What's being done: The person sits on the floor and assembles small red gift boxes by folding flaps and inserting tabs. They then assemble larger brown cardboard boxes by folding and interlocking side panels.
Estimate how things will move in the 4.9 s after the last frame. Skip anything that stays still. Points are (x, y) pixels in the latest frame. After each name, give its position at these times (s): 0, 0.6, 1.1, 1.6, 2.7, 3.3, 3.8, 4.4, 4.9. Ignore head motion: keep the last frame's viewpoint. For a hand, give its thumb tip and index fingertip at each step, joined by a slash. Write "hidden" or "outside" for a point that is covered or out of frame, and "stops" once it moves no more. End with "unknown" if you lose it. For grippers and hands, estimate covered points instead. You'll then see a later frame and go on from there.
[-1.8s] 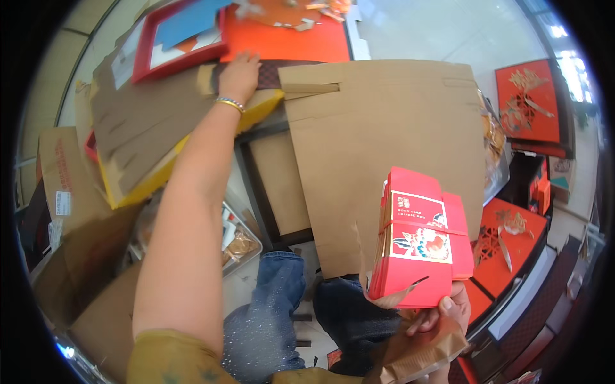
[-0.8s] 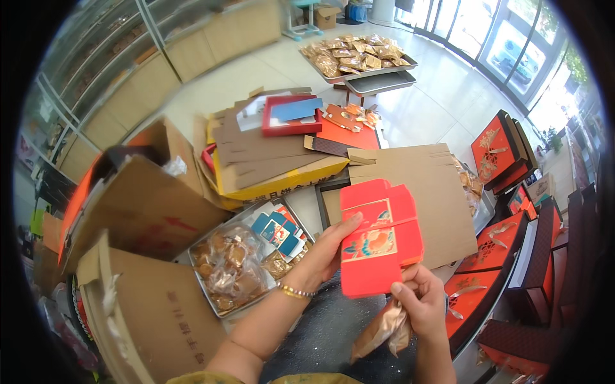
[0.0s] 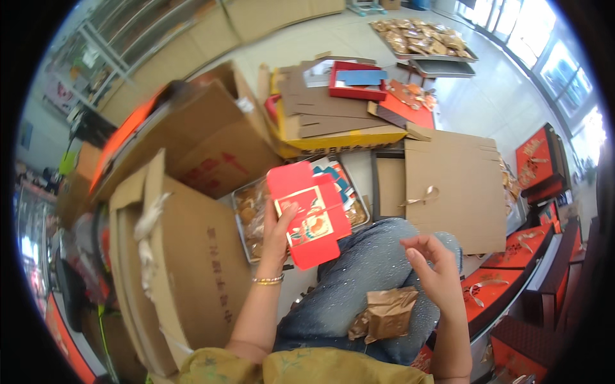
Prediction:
stack of flat red gift boxes: (309, 214) (373, 268) (379, 280) (378, 276) (377, 271) (396, 267) stops
left hand: (291, 207)/(285, 194) (355, 250)/(349, 217) (377, 279)/(368, 254) (379, 274)/(368, 252) (375, 265)/(367, 246) (396, 270)/(383, 265) (408, 259)/(408, 255) (410, 262)/(411, 258) (411, 262)/(413, 257)
right hand: (406, 251)/(404, 244) (384, 296)/(393, 261) (418, 282)/(429, 267) (410, 276)/(413, 274) (407, 268)/(409, 264) (422, 259)/(424, 257) (423, 259)/(428, 255) (418, 264)/(424, 263) (422, 262)/(426, 264)

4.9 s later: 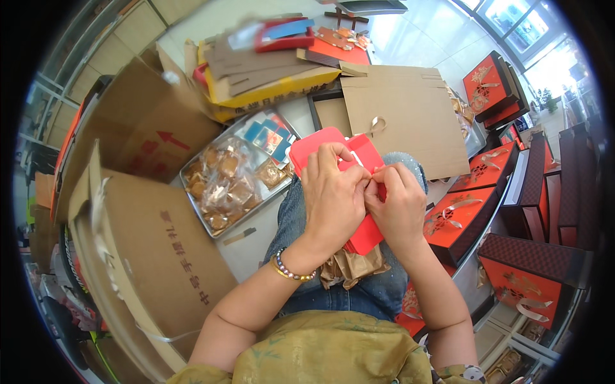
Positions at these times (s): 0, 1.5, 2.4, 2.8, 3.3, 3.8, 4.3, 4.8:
left hand: (363, 182)/(364, 176) (364, 174)/(368, 174) (367, 174)/(369, 171) (366, 176)/(369, 175) (367, 181)/(364, 180) (368, 182)/(367, 182) (373, 181)/(369, 177) (376, 178)/(371, 183)
right hand: (377, 181)/(382, 181) (378, 175)/(384, 177) (385, 174)/(390, 172) (381, 175)/(386, 175) (380, 178)/(388, 175) (398, 169)/(405, 169) (397, 176)/(394, 165) (388, 173)/(392, 169)

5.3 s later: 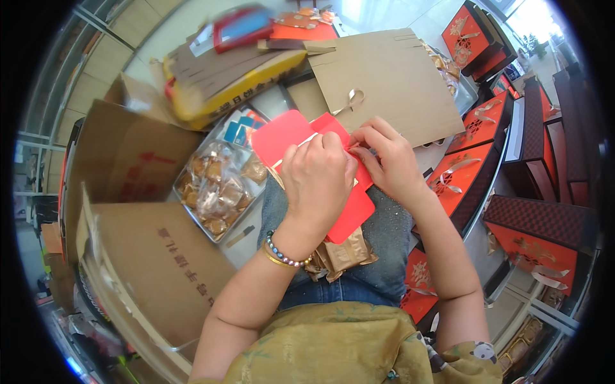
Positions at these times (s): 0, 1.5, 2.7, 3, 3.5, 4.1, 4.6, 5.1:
stack of flat red gift boxes: (317, 175) (327, 180) (193, 142) (233, 162) (237, 162) (243, 168) stops
small red gift box: hidden hidden hidden hidden hidden (234, 174) (226, 164) (299, 222)
gold-wrapped mooncake: (347, 252) (347, 252) (347, 252) (353, 231) (352, 242) (368, 233) (385, 237) (371, 274)
left hand: (342, 153)/(334, 157) (322, 161)/(321, 156) (228, 143)/(229, 134) (249, 171)/(242, 168) (243, 184)/(236, 185) (226, 179)/(226, 178) (215, 178)/(217, 182) (277, 224)/(299, 181)
right hand: (359, 147)/(356, 140) (349, 154)/(353, 149) (353, 140)/(358, 101) (362, 242)/(362, 202) (365, 253)/(363, 232) (388, 215)/(396, 216) (393, 172)/(373, 203) (330, 230)/(315, 232)

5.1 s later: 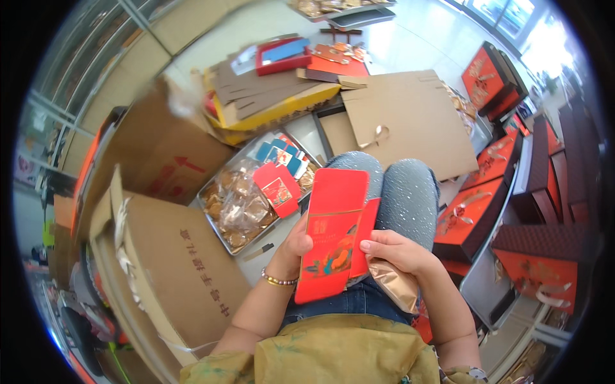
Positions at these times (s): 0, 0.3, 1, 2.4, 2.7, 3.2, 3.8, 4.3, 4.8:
small red gift box: (333, 233) (325, 239) (362, 245) (385, 303) (387, 299) (380, 307) (303, 215) (310, 205) (342, 225)
gold-wrapped mooncake: (394, 283) (374, 286) hidden hidden hidden hidden (371, 278) (381, 264) (386, 254)
left hand: (319, 231)/(336, 199) (313, 219)/(318, 187) (368, 242)/(351, 206) (393, 289)/(387, 280) (394, 282)/(390, 275) (383, 282)/(388, 276) (266, 191)/(282, 201) (272, 186)/(290, 201) (301, 191)/(320, 207)
right hand: (360, 243)/(345, 245) (361, 253)/(359, 250) (369, 258)/(365, 234) (412, 280)/(403, 283) (417, 278)/(409, 280) (409, 277)/(405, 274) (371, 297)/(386, 264) (374, 293)/(394, 247) (373, 275)/(384, 225)

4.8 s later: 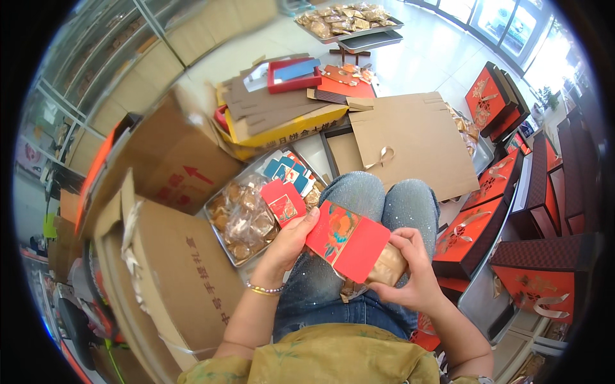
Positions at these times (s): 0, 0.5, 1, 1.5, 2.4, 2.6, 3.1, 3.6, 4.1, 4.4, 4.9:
small red gift box: (346, 240) (363, 250) (363, 278) (348, 252) (374, 296) (374, 295) (389, 300) (390, 295) (383, 289) (446, 190) (503, 132)
gold-wrapped mooncake: (386, 266) (404, 262) (407, 269) (399, 254) hidden hidden hidden hidden hidden hidden hidden
left hand: (309, 206)/(326, 222) (328, 240)/(335, 205) (347, 295)/(355, 252) (327, 252)/(317, 212) (352, 297)/(350, 276) (342, 282)/(338, 275) (334, 279)/(336, 276) (330, 275)/(331, 276) (328, 275)/(328, 280) (298, 225)/(307, 232) (332, 241)/(330, 242)
right hand: (374, 286)/(385, 240) (404, 246)/(388, 249) (404, 242)/(396, 248) (404, 246)/(390, 247) (362, 297)/(361, 277) (364, 283)/(359, 270) (352, 276)/(350, 273) (352, 272)/(348, 278) (346, 295)/(344, 276) (404, 214)/(391, 211) (510, 133)/(507, 133)

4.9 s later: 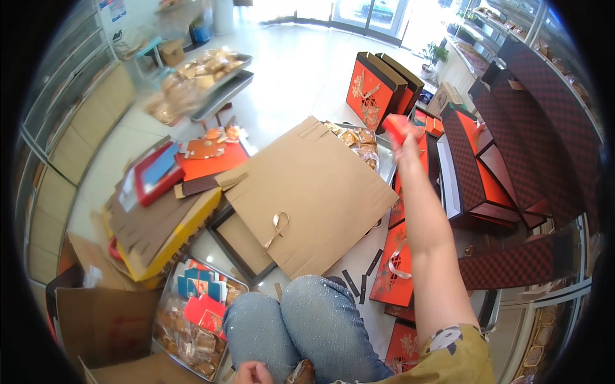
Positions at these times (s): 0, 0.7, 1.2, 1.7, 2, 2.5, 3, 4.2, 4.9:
small red gift box: (400, 129) (396, 147) hidden hidden hidden hidden hidden hidden hidden
small red gift box: hidden hidden hidden hidden hidden hidden (209, 326) outside outside
gold-wrapped mooncake: (302, 372) (309, 368) outside outside outside outside outside hidden (308, 382)
left hand: (261, 365)/(260, 364) (321, 378)/(303, 366) (213, 320)/(219, 323) (233, 307)/(214, 325) (231, 311)/(213, 324) (229, 307)/(211, 322) (205, 333)/(203, 332) outside outside
right hand: (407, 124)/(404, 125) (303, 336)/(301, 322) (337, 379)/(322, 377) outside/(314, 373) outside/(315, 373) (322, 379)/(312, 374) outside/(297, 362) outside/(298, 374) outside

